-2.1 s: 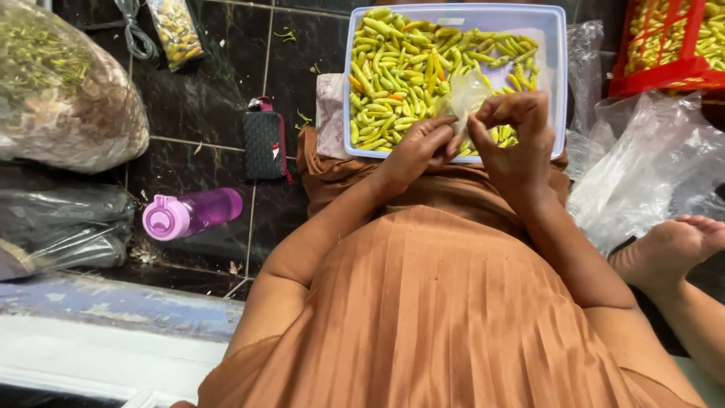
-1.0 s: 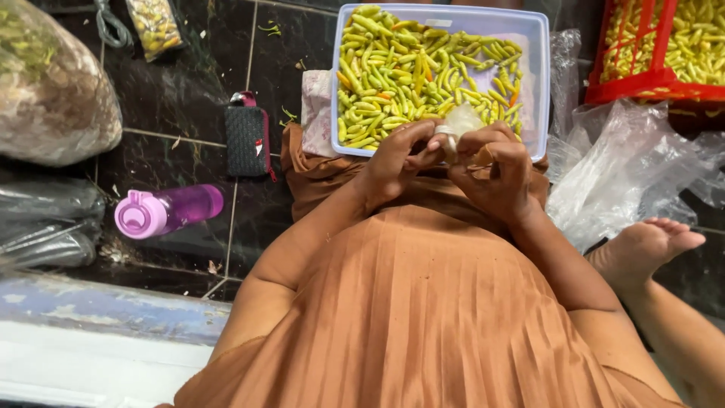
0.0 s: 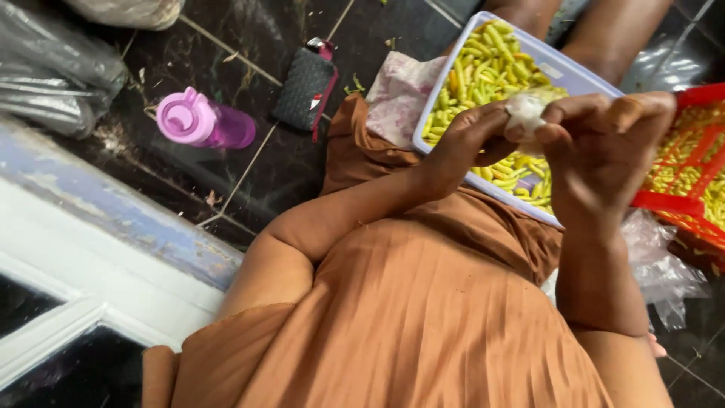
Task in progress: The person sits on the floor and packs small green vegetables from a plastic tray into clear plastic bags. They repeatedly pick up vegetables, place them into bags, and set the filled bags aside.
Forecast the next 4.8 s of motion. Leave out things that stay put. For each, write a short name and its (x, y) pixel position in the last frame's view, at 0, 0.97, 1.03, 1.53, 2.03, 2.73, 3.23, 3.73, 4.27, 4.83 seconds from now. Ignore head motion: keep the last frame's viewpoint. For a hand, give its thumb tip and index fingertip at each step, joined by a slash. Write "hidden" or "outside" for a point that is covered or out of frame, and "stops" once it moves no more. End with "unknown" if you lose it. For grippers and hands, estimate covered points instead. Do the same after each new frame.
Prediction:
small plastic bag of green chilies: (527, 112) (408, 61) (408, 47) hidden hidden hidden hidden hidden hidden hidden
long clear plastic bag: hidden hidden hidden hidden hidden (640, 205) (619, 110) (496, 42) (500, 47) (513, 75)
left hand: (508, 109)/(513, 119) (405, 102)/(399, 55) (403, 108)/(397, 60) (384, 114)/(397, 104) (401, 107)/(408, 118) (486, 141)/(486, 152) (509, 178)/(529, 164) (493, 159)/(479, 109) (500, 154)/(500, 116) (498, 147)/(509, 149)
right hand: (541, 123)/(614, 122) (415, 9)/(431, 0) outside outside (650, 185)/(656, 190) (680, 185)/(686, 187) (585, 147)/(639, 105) (508, 156)/(541, 100) (525, 146)/(520, 107) (541, 143)/(543, 129)

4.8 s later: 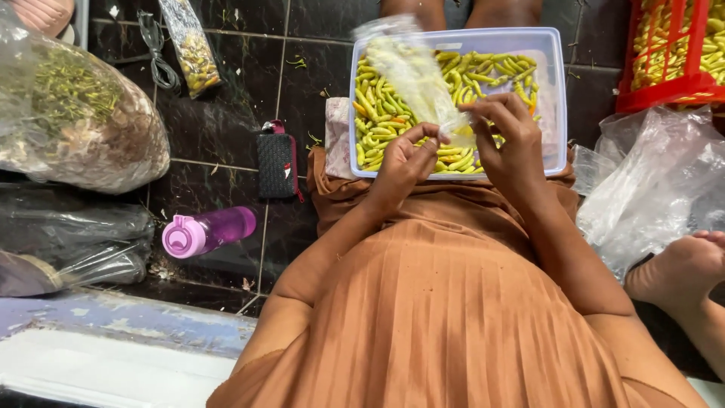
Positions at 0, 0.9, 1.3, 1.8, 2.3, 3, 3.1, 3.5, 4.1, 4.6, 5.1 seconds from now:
long clear plastic bag: (412, 77) (462, 98) (405, 86) (397, 80) (369, 89) (355, 96) (348, 100) (365, 101) (370, 106) (373, 117) (384, 116)
handful of green chilies: hidden hidden hidden hidden hidden hidden hidden hidden (496, 93) (461, 106) (472, 109)
left hand: (436, 140)/(447, 136) (434, 161)/(439, 159) (445, 166)/(451, 165) (420, 150)/(427, 144) (410, 149)/(409, 162) (407, 136)/(402, 151) (401, 132)/(402, 150) (401, 128)/(402, 141) (419, 129)/(424, 140) (434, 133)/(438, 143) (444, 133)/(445, 143)
right hand: (475, 116)/(465, 105) (488, 136)/(480, 149) (457, 119)/(446, 127) (443, 142)/(437, 111) (445, 128)/(441, 105) (431, 153)/(436, 150) (439, 138)/(431, 132) (429, 123)/(431, 89) (490, 104)/(480, 88) (461, 102)/(451, 96) (467, 118)/(459, 104)

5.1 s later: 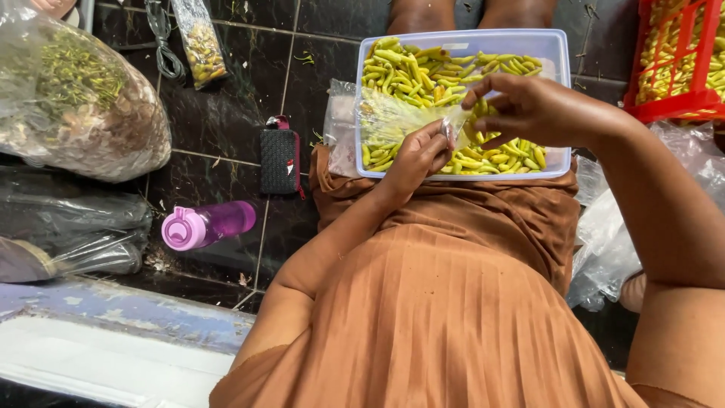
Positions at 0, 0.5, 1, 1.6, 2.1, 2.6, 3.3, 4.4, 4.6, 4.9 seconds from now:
long clear plastic bag: (393, 118) (398, 111) (394, 102) (388, 103) (380, 102) (375, 105) (390, 97) (376, 99) (380, 95) (385, 97)
handful of green chilies: hidden hidden hidden hidden hidden (479, 104) (465, 115) hidden hidden hidden
handful of green chilies: hidden hidden hidden hidden hidden hidden hidden (472, 149) (489, 136) (506, 113)
left hand: (451, 137)/(452, 147) (450, 133)/(461, 145) (443, 129)/(453, 140) (432, 127)/(438, 137) (430, 134)/(441, 133) (432, 127)/(440, 139) (434, 127)/(447, 136) (420, 128)/(432, 132) (421, 124)/(432, 133) (426, 123)/(437, 134)
right hand: (476, 124)/(468, 109) (480, 136)/(455, 83) (480, 127)/(451, 78) (499, 104)/(499, 64) (478, 157)/(475, 132) (466, 121)/(465, 106) (474, 119)/(451, 86) (463, 166)/(454, 130) (492, 154)/(479, 128) (495, 129)/(481, 113)

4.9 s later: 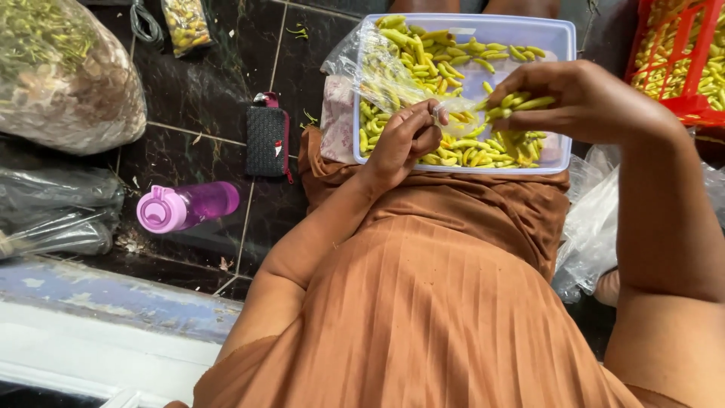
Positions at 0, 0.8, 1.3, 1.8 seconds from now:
long clear plastic bag: (393, 79) (401, 80) (418, 91) (488, 85)
handful of green chilies: (519, 105) (491, 101) hidden hidden
left hand: (433, 110)/(445, 124) (446, 117)/(463, 128) (456, 123)/(481, 131) (448, 151)/(531, 101)
right hand: (506, 122)/(492, 104) (485, 124)/(474, 101) (503, 113)/(483, 83) (538, 43)/(556, 30)

